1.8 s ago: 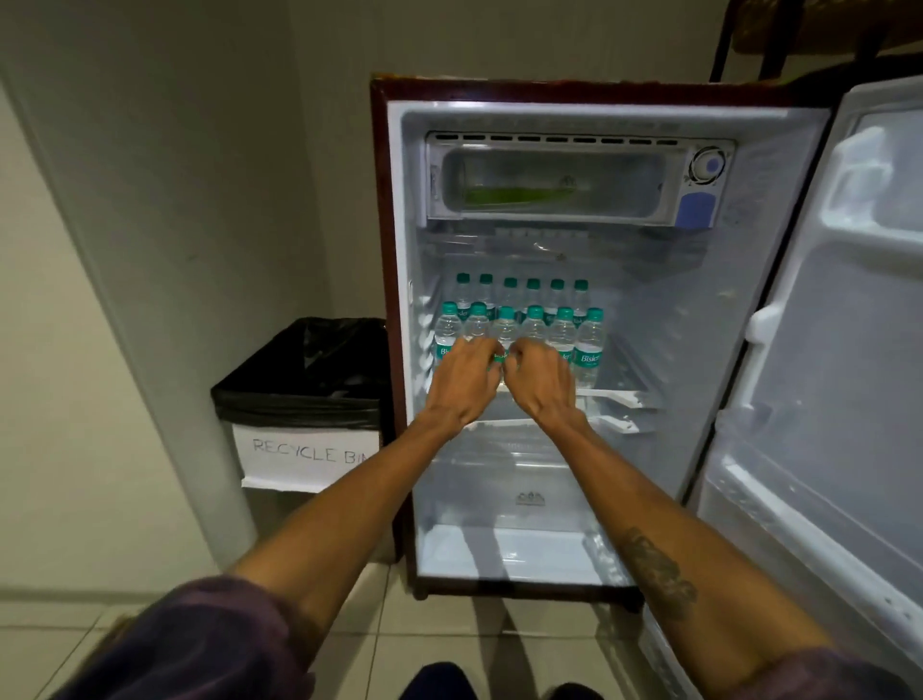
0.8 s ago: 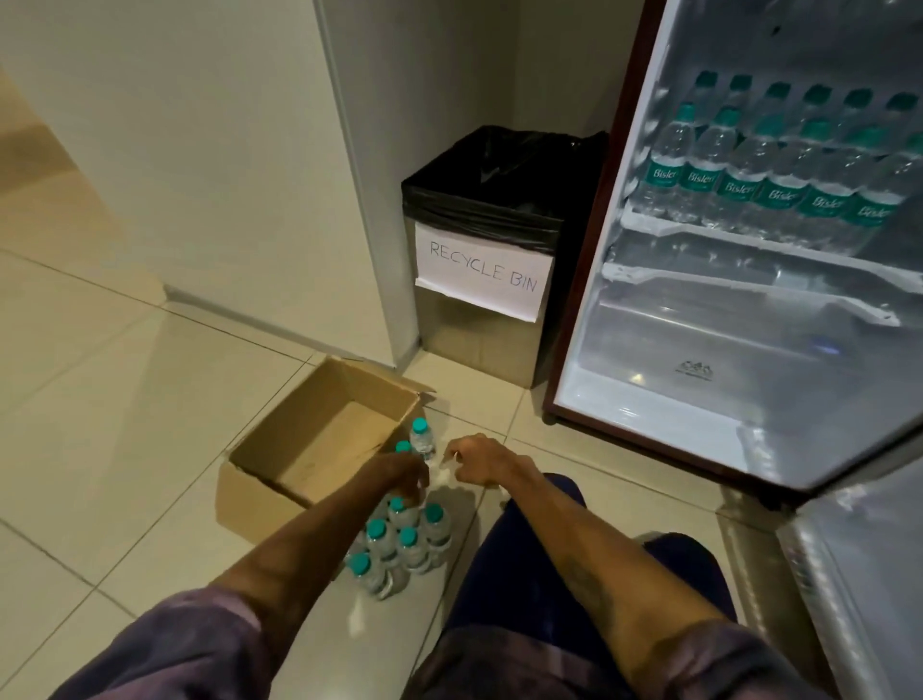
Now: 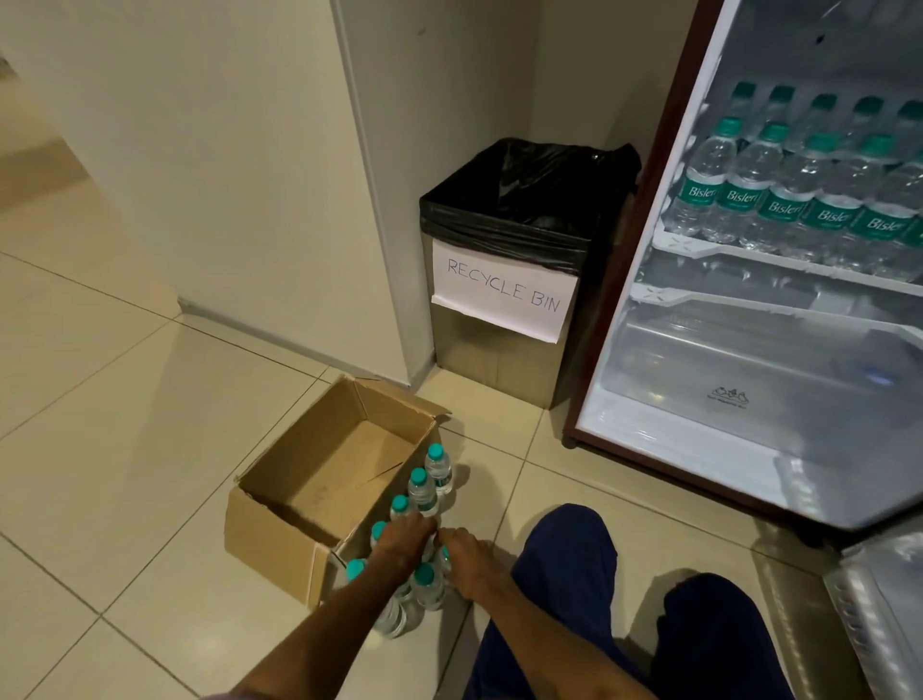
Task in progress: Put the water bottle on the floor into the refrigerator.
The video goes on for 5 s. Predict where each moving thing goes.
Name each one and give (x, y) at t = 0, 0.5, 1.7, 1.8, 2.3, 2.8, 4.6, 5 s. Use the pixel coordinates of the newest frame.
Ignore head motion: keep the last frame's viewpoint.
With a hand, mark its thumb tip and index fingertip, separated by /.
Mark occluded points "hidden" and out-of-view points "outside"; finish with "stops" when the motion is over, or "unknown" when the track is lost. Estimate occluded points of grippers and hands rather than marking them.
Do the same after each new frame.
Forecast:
small water bottle with teal cap: (424, 543) (462, 506) (845, 157) (862, 118) (860, 76) (834, 87) hidden hidden
small water bottle with teal cap: (447, 564) (492, 507) outside outside outside outside hidden hidden
left hand: (432, 541)/(433, 532) (470, 498)/(468, 464) (851, 181)/(867, 102) (868, 151)/(883, 71) (849, 125)/(853, 61) (840, 120)/(833, 66) unknown
right hand: (443, 566)/(440, 545) (488, 502)/(493, 477) outside outside outside outside unknown

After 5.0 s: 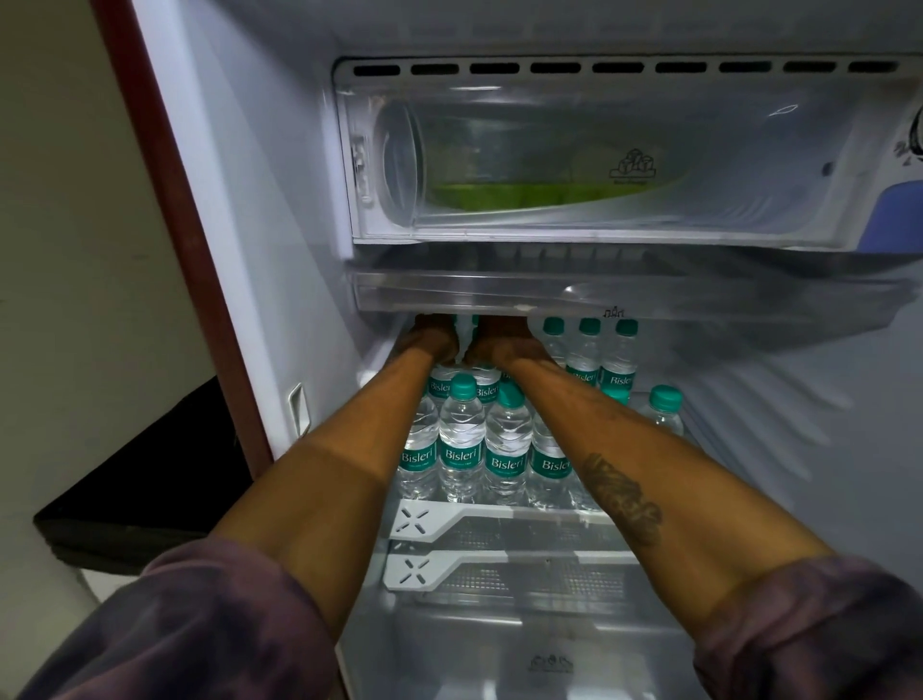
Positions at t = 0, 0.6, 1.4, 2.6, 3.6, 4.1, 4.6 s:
small water bottle with teal cap: hidden (446, 368) (442, 349) stops

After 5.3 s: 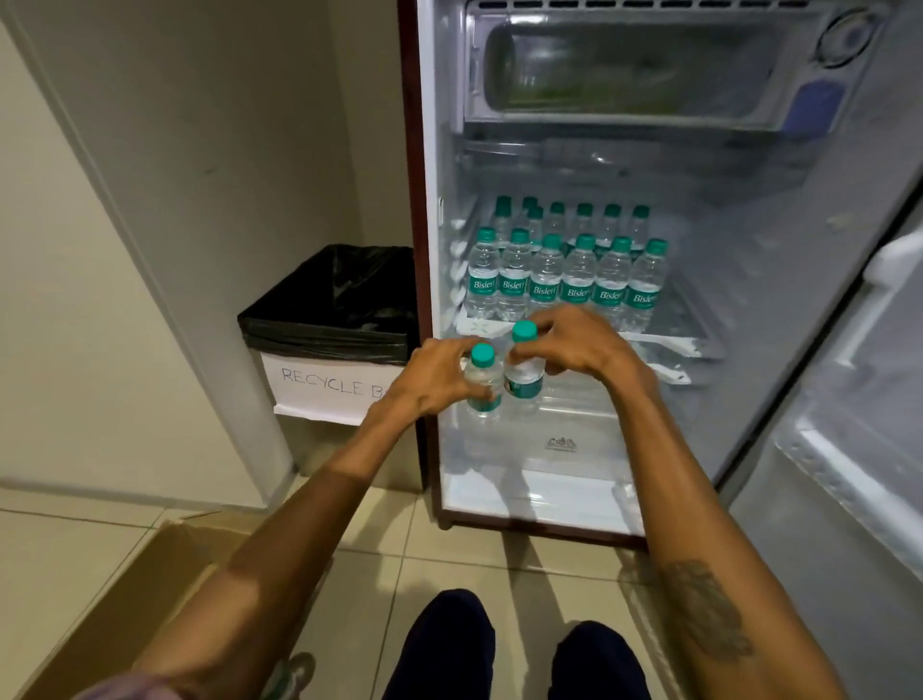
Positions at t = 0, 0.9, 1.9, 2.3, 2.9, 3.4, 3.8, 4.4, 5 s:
small water bottle with teal cap: (483, 380) (535, 201) (557, 214) (562, 231) (559, 240) (561, 240) (562, 235) (562, 227) (562, 227)
small water bottle with teal cap: (525, 364) (606, 198) (595, 211) (591, 225) stops
left hand: (495, 392)/(490, 343) (549, 222)/(524, 187) (571, 218)/(556, 200) (573, 234)/(553, 212) (572, 247)/(562, 218) (577, 228)/(570, 203) (583, 228)/(586, 198) (542, 277)/(556, 240) (383, 480)/(385, 440)
right hand: (512, 347)/(517, 338) (600, 211)/(626, 192) (588, 208)/(594, 208) (587, 224)/(597, 216) (585, 223)/(597, 210) (585, 212)/(597, 213) (583, 197)/(594, 207) (549, 262)/(556, 255) (382, 464)/(386, 446)

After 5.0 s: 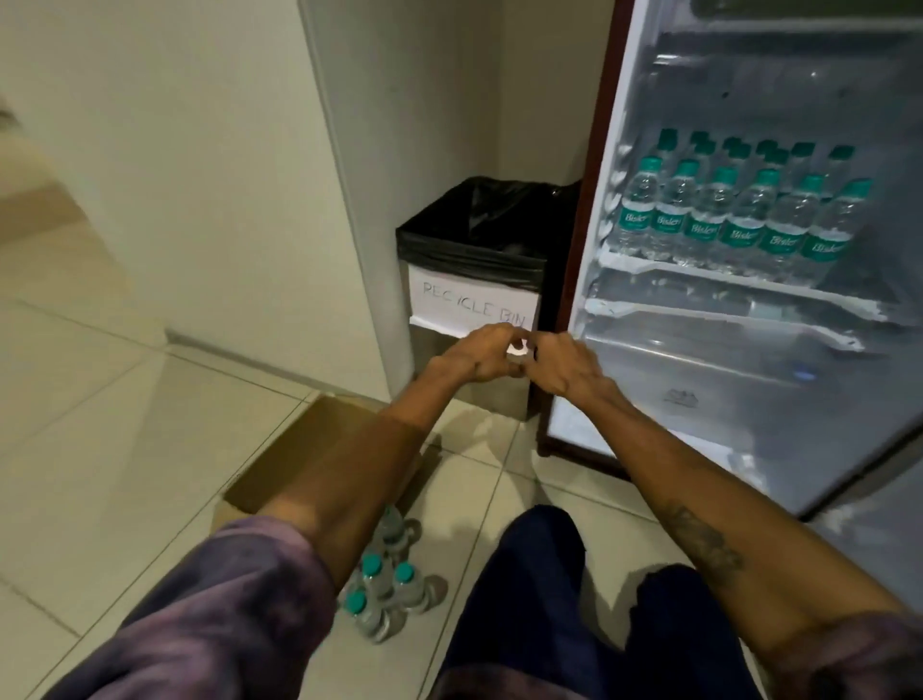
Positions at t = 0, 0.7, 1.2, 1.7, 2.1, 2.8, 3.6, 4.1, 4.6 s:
small water bottle with teal cap: (391, 527) (391, 527) (387, 516) (416, 488) (493, 413) (730, 167) (835, 109) (829, 130) (819, 158)
small water bottle with teal cap: (410, 587) (410, 587) (404, 577) (448, 516) (525, 432) (801, 186) (890, 127) (874, 143) hidden
left hand: (518, 380)/(521, 348) (395, 505)/(393, 488) (394, 516)/(392, 499) (424, 495)/(419, 469) (498, 426)/(498, 398) (729, 196)/(718, 147) (796, 164)/(823, 113) (801, 168)/(826, 127) (820, 176)/(819, 144)
right hand: (519, 365)/(521, 353) (411, 566)/(403, 543) (404, 588)/(403, 577) (442, 511)/(449, 491) (512, 418)/(526, 413) (810, 170)/(842, 149) (877, 139)/(917, 106) (866, 142)/(879, 140) unknown

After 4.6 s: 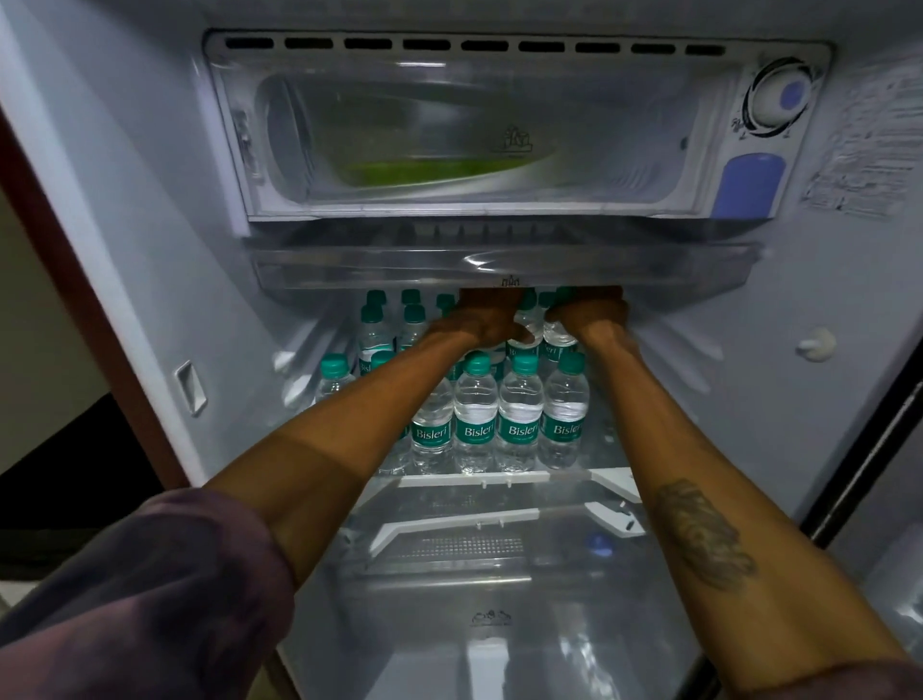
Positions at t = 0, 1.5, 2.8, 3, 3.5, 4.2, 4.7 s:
left hand: (536, 338)/(524, 298) (523, 359)/(512, 310) outside outside outside outside outside

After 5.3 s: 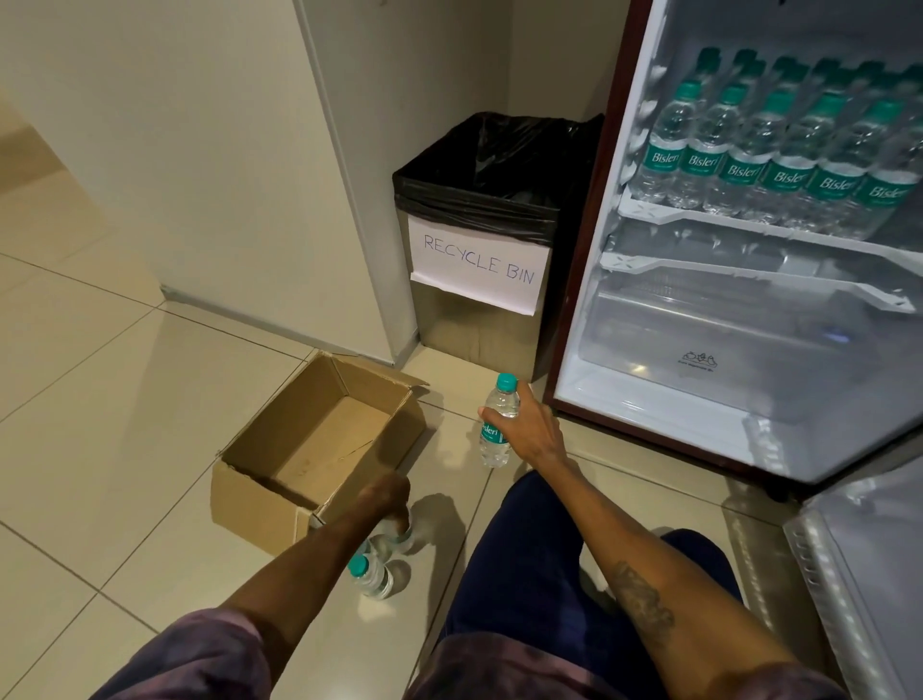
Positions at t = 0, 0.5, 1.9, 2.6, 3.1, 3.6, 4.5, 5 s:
small water bottle with teal cap: (499, 421) (586, 345) (835, 31) (776, 61) (753, 88) (751, 91) hidden hidden
small water bottle with teal cap: (398, 530) (542, 368) (756, 26) (730, 57) (700, 92) (698, 95) hidden hidden
left hand: (405, 521)/(403, 496) (547, 372)/(540, 342) (766, 57)/outside (746, 70)/(727, 47) (717, 93)/(704, 77) (709, 97)/(699, 79) (747, 91)/(765, 52) (607, 240)/(622, 227)
right hand: (484, 411)/(507, 391) (568, 329)/(594, 309) (805, 59)/(853, 10) (741, 76)/(779, 52) (726, 118)/(745, 91) (730, 98)/(747, 92) (778, 86)/(777, 44) (634, 235)/(625, 225)

